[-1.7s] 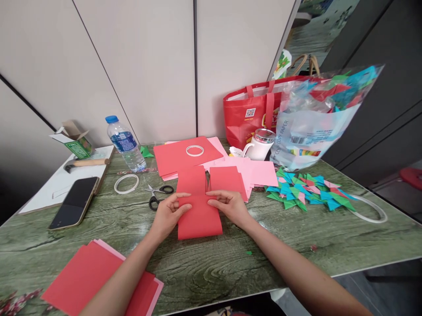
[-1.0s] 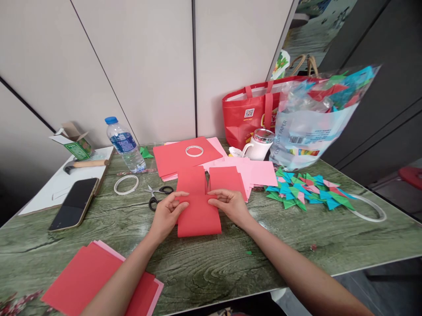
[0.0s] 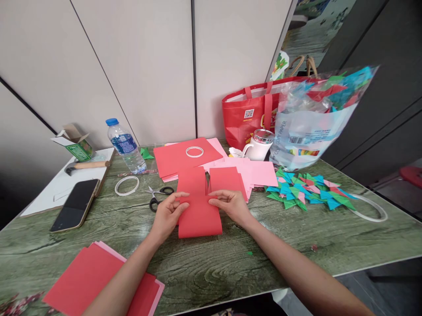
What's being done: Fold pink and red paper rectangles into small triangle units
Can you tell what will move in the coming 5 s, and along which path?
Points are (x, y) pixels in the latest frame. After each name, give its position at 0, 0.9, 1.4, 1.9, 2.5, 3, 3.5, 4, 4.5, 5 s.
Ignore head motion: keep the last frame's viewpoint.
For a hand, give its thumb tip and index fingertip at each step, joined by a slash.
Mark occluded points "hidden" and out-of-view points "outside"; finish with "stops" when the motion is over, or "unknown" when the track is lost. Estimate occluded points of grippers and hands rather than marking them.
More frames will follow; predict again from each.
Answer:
red paper rectangle: (200, 217) (200, 221) (203, 206) (201, 205) (203, 203) (205, 203) (205, 203) (204, 202) (205, 201) (207, 197)
left hand: (189, 204)/(188, 195) (192, 207)/(193, 202) (193, 208)/(190, 192) (199, 211)/(196, 206) (196, 208)/(195, 205) (192, 206)/(190, 207) (186, 201)/(187, 207) (202, 212)/(209, 225) (204, 214)/(206, 227) (209, 220)/(211, 220)
right hand: (210, 202)/(208, 196) (208, 205)/(204, 204) (214, 194)/(210, 198) (216, 193)/(211, 194) (219, 191)/(214, 193) (219, 191)/(214, 193) (219, 190)/(215, 191) (219, 189)/(214, 191) (221, 188)/(217, 188) (223, 187)/(218, 187)

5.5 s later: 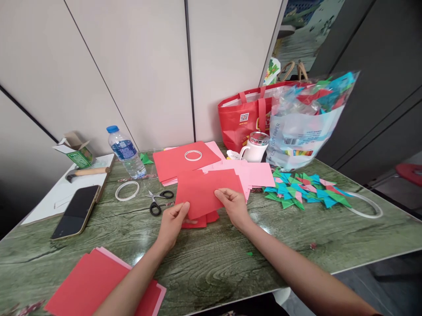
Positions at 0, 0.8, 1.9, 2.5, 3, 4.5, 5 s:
red paper rectangle: (202, 198) (204, 236) (227, 192) stops
red paper rectangle: (187, 178) (187, 178) (187, 178) (192, 197) (190, 192) (200, 219) (201, 220)
left hand: (191, 204)/(193, 213) (205, 227)/(185, 233) (186, 208)/(188, 215) (198, 221)/(199, 213) (175, 197)/(175, 191) (191, 207)/(189, 197) (195, 211)/(191, 201)
right hand: (216, 193)/(213, 194) (209, 221)/(206, 224) (237, 176)/(232, 174) (208, 214)/(207, 208) (208, 206)/(203, 207) (211, 201)/(207, 195) (211, 200)/(208, 196)

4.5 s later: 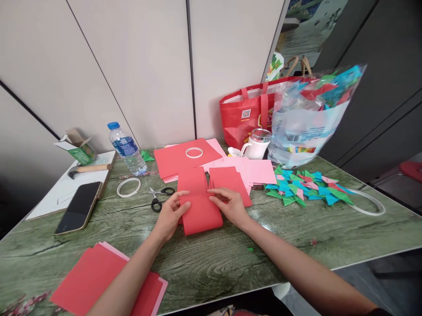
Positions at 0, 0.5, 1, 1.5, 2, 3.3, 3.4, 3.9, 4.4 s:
red paper rectangle: (201, 214) (202, 215) (203, 216) (202, 216) (202, 219) (202, 211) (205, 202) (201, 204) (203, 201)
left hand: (192, 203)/(190, 194) (195, 207)/(191, 198) (194, 206)/(192, 197) (195, 206)/(193, 197) (196, 209)/(195, 201) (191, 201)/(189, 189) (190, 201)/(191, 190) (199, 210)/(198, 204) (194, 204)/(193, 211)
right hand: (212, 197)/(207, 192) (212, 197)/(209, 192) (211, 198)/(208, 193) (211, 197)/(209, 193) (209, 201)/(205, 200) (212, 196)/(211, 195) (215, 191)/(214, 191) (214, 192)/(213, 194) (217, 190)/(216, 191)

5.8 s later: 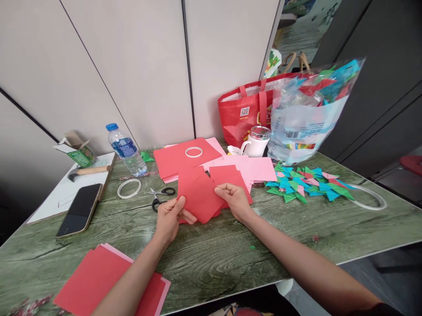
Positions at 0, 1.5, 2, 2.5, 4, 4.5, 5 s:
red paper rectangle: (202, 199) (205, 193) (200, 211) (206, 229) (215, 216) (227, 187) (231, 183)
red paper rectangle: (187, 176) (187, 176) (187, 176) (187, 176) (187, 176) (187, 176) (194, 191)
left hand: (187, 198)/(188, 209) (203, 209)/(205, 219) (189, 200)/(193, 212) (199, 211)/(195, 224) (195, 211)/(192, 224) (201, 220)/(199, 200) (196, 208)/(200, 206)
right hand: (216, 190)/(214, 191) (219, 187)/(218, 187) (211, 207)/(207, 193) (209, 213)/(204, 207) (213, 193)/(217, 199) (237, 176)/(236, 164) (210, 206)/(205, 205)

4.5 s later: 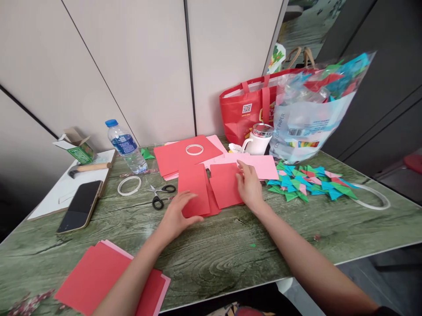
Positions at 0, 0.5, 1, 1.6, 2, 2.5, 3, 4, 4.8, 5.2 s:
red paper rectangle: (193, 190) (194, 188) (187, 188) (203, 204) (201, 208) stops
left hand: (201, 218)/(199, 198) (196, 206)/(201, 204) (175, 189)/(173, 180) (198, 207)/(192, 186) (192, 200)/(189, 191) stops
right hand: (238, 174)/(237, 162) (210, 204)/(205, 203) (210, 201)/(210, 201) (211, 195)/(211, 181) (210, 198)/(207, 188) (210, 199)/(205, 188) (210, 198)/(206, 189) stops

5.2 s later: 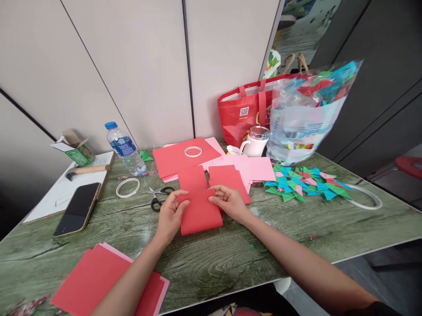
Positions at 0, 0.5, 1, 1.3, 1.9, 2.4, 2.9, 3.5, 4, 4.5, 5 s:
red paper rectangle: (200, 212) (201, 211) (201, 213) (201, 212) (201, 215) (202, 219) (205, 198) stops
left hand: (190, 200)/(188, 195) (190, 201)/(188, 195) (190, 201)/(188, 195) (190, 200)/(188, 195) (191, 201)/(190, 197) (191, 202)/(196, 196) (202, 210)/(203, 204) (197, 207)/(199, 209) (191, 202)/(195, 202) (188, 199)/(192, 203) unknown
right hand: (210, 199)/(208, 192) (210, 199)/(209, 193) (209, 199)/(210, 194) (210, 197)/(209, 193) (210, 199)/(206, 194) (207, 201)/(209, 206) (217, 187)/(216, 191) stops

